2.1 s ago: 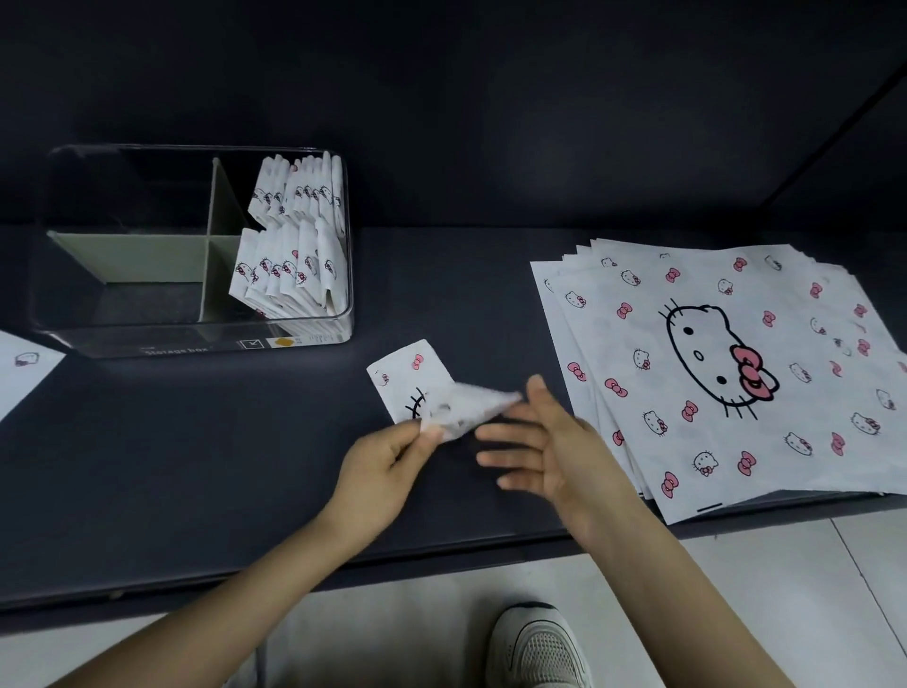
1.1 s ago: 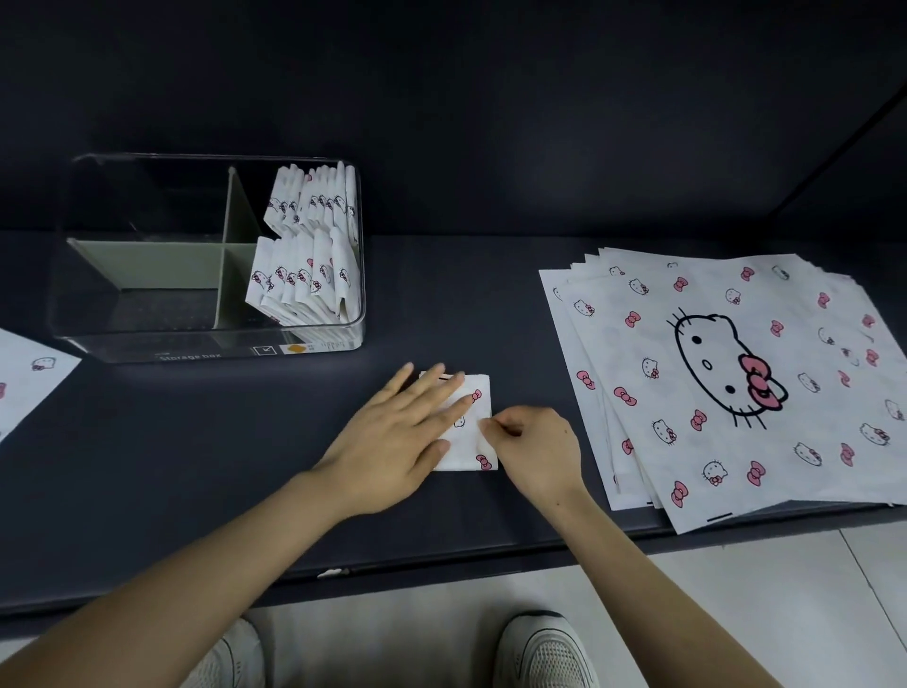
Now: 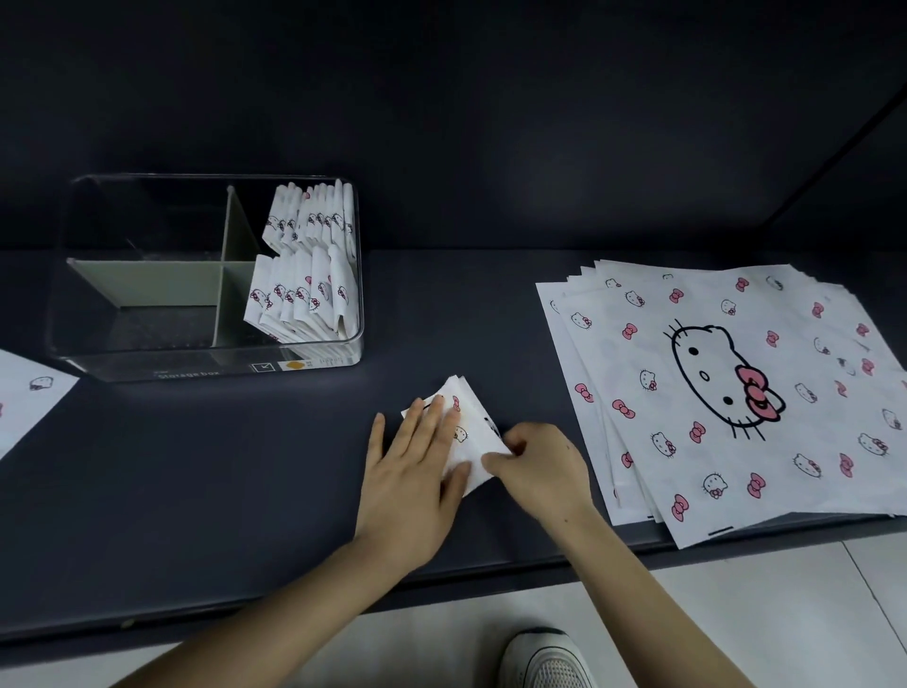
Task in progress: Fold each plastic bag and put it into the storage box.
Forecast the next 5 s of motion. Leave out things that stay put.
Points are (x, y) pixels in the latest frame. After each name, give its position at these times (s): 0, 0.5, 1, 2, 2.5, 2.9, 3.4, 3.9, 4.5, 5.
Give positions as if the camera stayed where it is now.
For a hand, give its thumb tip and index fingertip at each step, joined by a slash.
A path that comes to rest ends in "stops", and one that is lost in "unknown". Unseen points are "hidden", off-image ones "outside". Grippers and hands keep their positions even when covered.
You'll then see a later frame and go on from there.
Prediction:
white Hello Kitty plastic bag: (462, 434) (435, 476) (418, 361) (332, 274) (322, 280) hidden hidden hidden hidden hidden
white Hello Kitty plastic bag: (25, 394) (25, 394) (25, 394) (25, 394) (25, 394) (25, 394) outside (329, 488) (472, 412) (464, 441)
left hand: (459, 464)/(448, 420) (396, 400)/(417, 392) (363, 326)/(372, 318) (292, 305)/(308, 294) (294, 302)/(305, 272) (130, 348)/(119, 334) (6, 468)/(29, 455) (372, 539)/(405, 542) (418, 409)/(444, 399) (388, 429)/(396, 446)
right hand: (498, 458)/(510, 465) (455, 440)/(452, 441) (419, 356)/(404, 349) (330, 287)/(329, 230) (327, 283)/(334, 300) (345, 323)/(368, 308) (425, 433)/(435, 410) (491, 412)/(471, 389) (566, 468)/(530, 421) (531, 449)/(516, 442)

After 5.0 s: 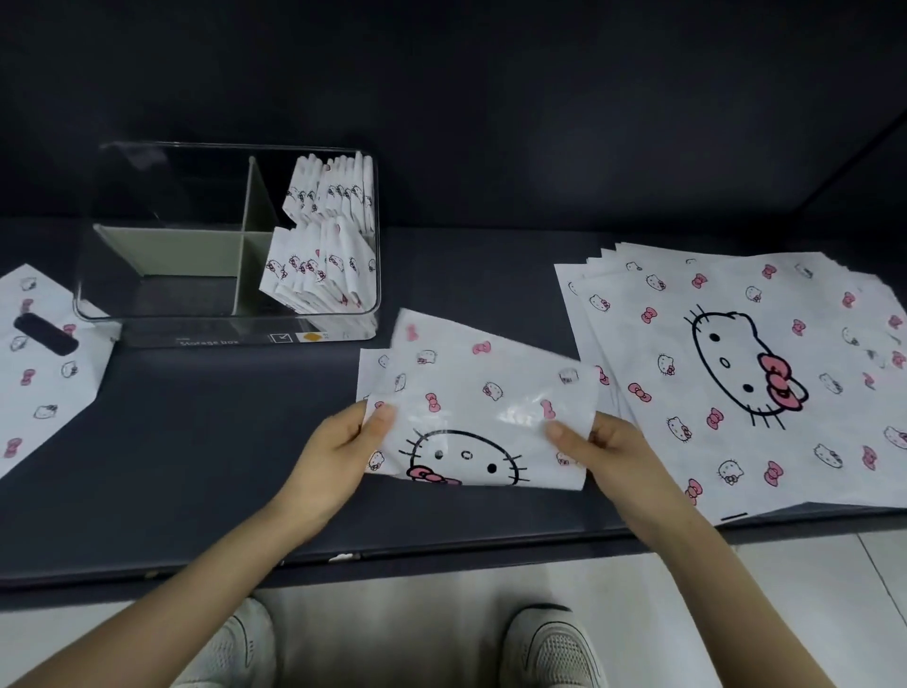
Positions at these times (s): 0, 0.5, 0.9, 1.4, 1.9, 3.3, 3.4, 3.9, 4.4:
white Hello Kitty plastic bag: (479, 411) (446, 425) (437, 429) (438, 431) (440, 436) (428, 385) (426, 386) (432, 393) (429, 395)
left hand: (403, 401)/(410, 419) (371, 471)/(357, 412) (433, 459)/(439, 425) (444, 479)/(442, 429) (447, 480)/(443, 429) (365, 393)/(341, 362) (369, 393)/(349, 364) (411, 406)/(409, 369) (432, 419)/(413, 372)
right hand: (545, 427)/(530, 420) (522, 422)/(548, 450) (517, 425)/(553, 453) (520, 421)/(550, 442) (534, 461)/(553, 416) (504, 382)/(541, 397) (504, 384)/(544, 392) (500, 383)/(529, 401) (450, 393)/(454, 376)

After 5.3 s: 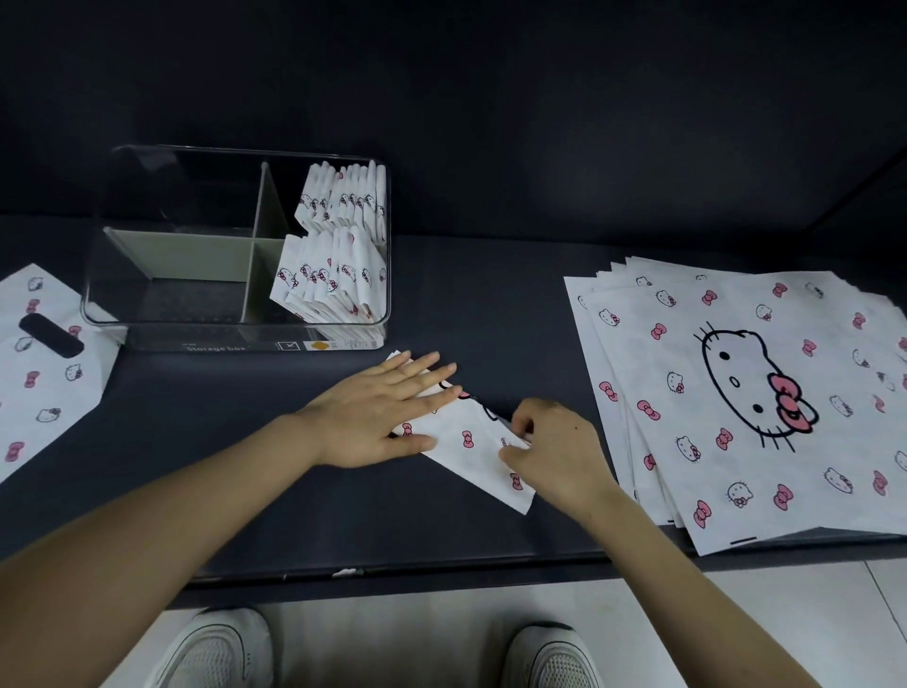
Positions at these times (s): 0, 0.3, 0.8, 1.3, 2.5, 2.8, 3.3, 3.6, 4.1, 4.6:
white Hello Kitty plastic bag: (461, 433) (457, 439) (440, 403) (444, 411) (429, 415) (437, 414) (435, 406) (436, 415) (461, 355) (401, 263)
left hand: (434, 435)/(461, 380) (435, 441)/(461, 407) (449, 422)/(439, 465) (430, 428)/(437, 419) (416, 441)/(410, 396) (428, 448)/(411, 399) (437, 441)/(411, 391) (407, 380)/(407, 365) (361, 287)/(351, 273) (354, 279)/(363, 237)
right hand: (510, 445)/(515, 438) (500, 476)/(496, 439) (512, 371)/(494, 394) (464, 406)/(470, 439) (446, 397)/(467, 417) (480, 434)/(509, 418) (470, 427)/(484, 430) (467, 417)/(468, 414) (462, 352)/(452, 327) (413, 254)/(413, 230)

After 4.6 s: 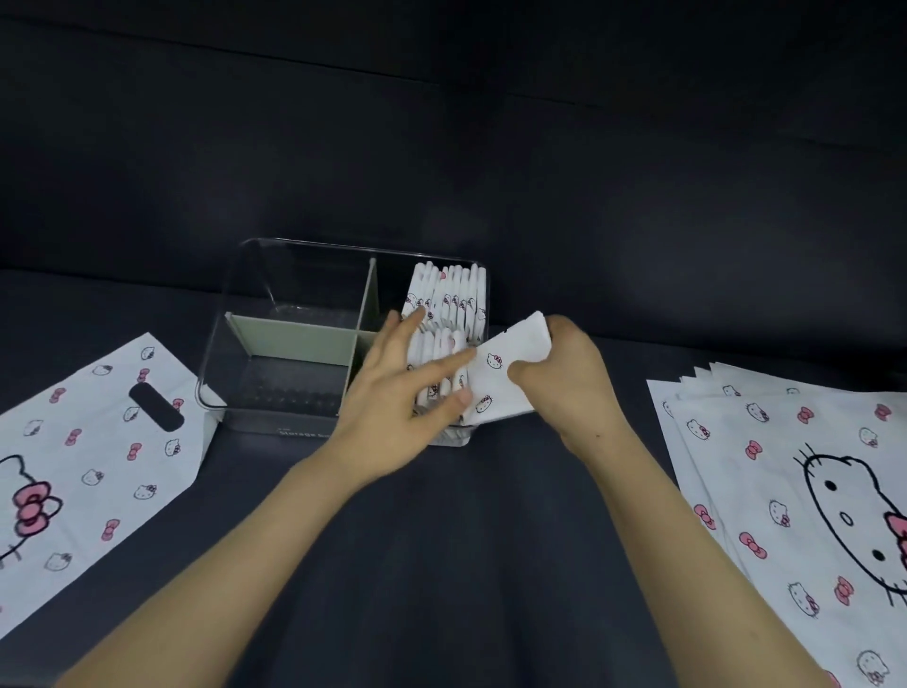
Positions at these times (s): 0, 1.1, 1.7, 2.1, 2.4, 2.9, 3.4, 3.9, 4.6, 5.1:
white Hello Kitty plastic bag: (503, 370) (455, 366) (467, 361) (459, 364) (453, 357) hidden hidden hidden hidden hidden
white Hello Kitty plastic bag: (78, 468) (78, 468) (78, 468) (78, 468) (78, 468) outside (157, 577) (529, 559) (602, 561) (539, 566)
left hand: (466, 392)/(469, 343) (445, 389)/(438, 337) (444, 392)/(437, 337) (448, 394)/(441, 338) (439, 397)/(432, 342) (187, 437)/(144, 420) (237, 637)/(266, 574) (533, 583)/(532, 571) (532, 542)/(524, 549) (446, 599)/(471, 545)
right hand: (518, 364)/(517, 339) (464, 362)/(464, 408) (452, 347)/(461, 345) (477, 353)/(481, 385) (448, 349)/(452, 346) (475, 455)/(485, 427) (502, 528)/(497, 507) (770, 548)/(654, 528) (736, 563)/(699, 500) (619, 575)/(623, 592)

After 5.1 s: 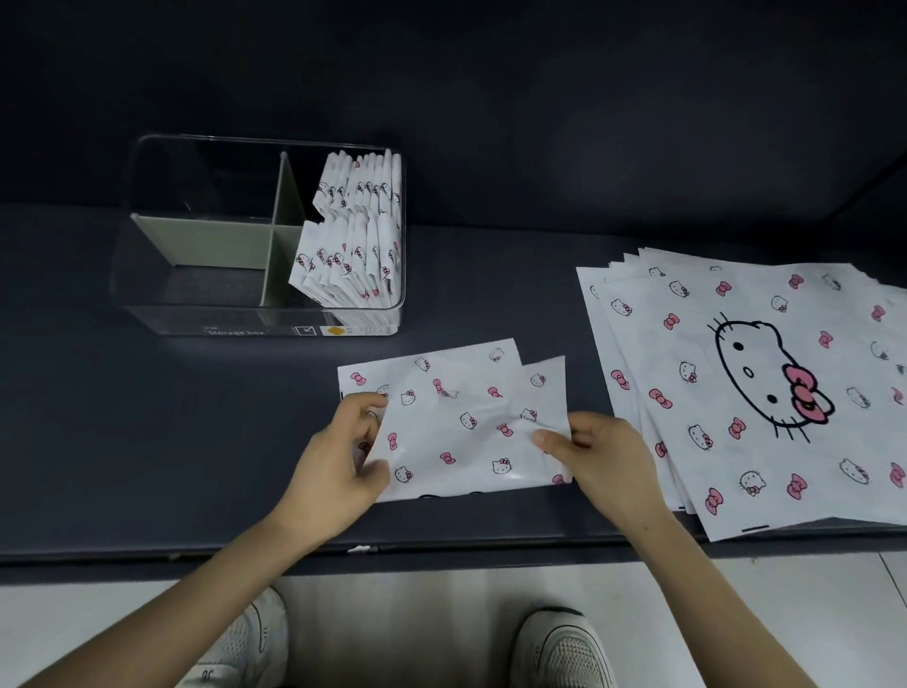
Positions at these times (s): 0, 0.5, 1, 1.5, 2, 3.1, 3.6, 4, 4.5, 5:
white Hello Kitty plastic bag: (461, 426) (454, 443) (452, 447) (450, 452) (455, 436) (464, 388) (461, 395) (468, 400) (461, 415) (461, 419)
left hand: (379, 463)/(392, 409) (379, 434)/(379, 383) (427, 495)/(429, 438) (434, 500)/(433, 437) (408, 472)/(421, 444) (373, 373)/(371, 336) (452, 415)/(447, 369) (452, 418)/(446, 367) (437, 426)/(460, 375) (437, 428)/(461, 376)
right hand: (534, 428)/(538, 443) (531, 438)/(542, 457) (527, 440)/(544, 449) (548, 492)/(578, 434) (536, 480)/(529, 479) (530, 374)/(553, 398) (512, 383)/(523, 345) (540, 402)/(547, 381) (519, 429)/(522, 431) (522, 455)/(518, 449)

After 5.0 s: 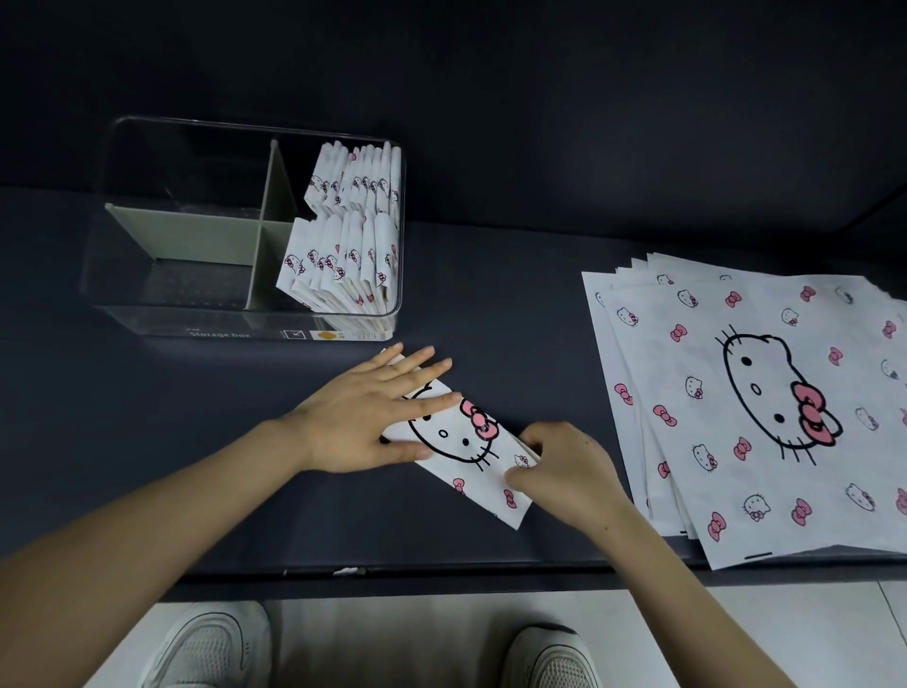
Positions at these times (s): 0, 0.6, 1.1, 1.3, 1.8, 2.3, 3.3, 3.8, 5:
white Hello Kitty plastic bag: (458, 440) (454, 436) (449, 409) (441, 410) (435, 418) (440, 420) (444, 416) (445, 396) (368, 240)
left hand: (431, 442)/(459, 386) (446, 503)/(462, 454) (422, 428)/(404, 461) (416, 426)/(404, 447) (411, 438)/(394, 406) (436, 448)/(445, 394) (457, 442)/(437, 394) (437, 359)/(420, 376) (340, 273)/(346, 247)
right hand: (520, 474)/(516, 467) (485, 503)/(476, 472) (474, 437)/(467, 429) (470, 417)/(464, 434) (461, 409)/(472, 436) (448, 422)/(471, 411) (485, 434)/(502, 441) (470, 372)/(474, 344) (364, 243)/(376, 247)

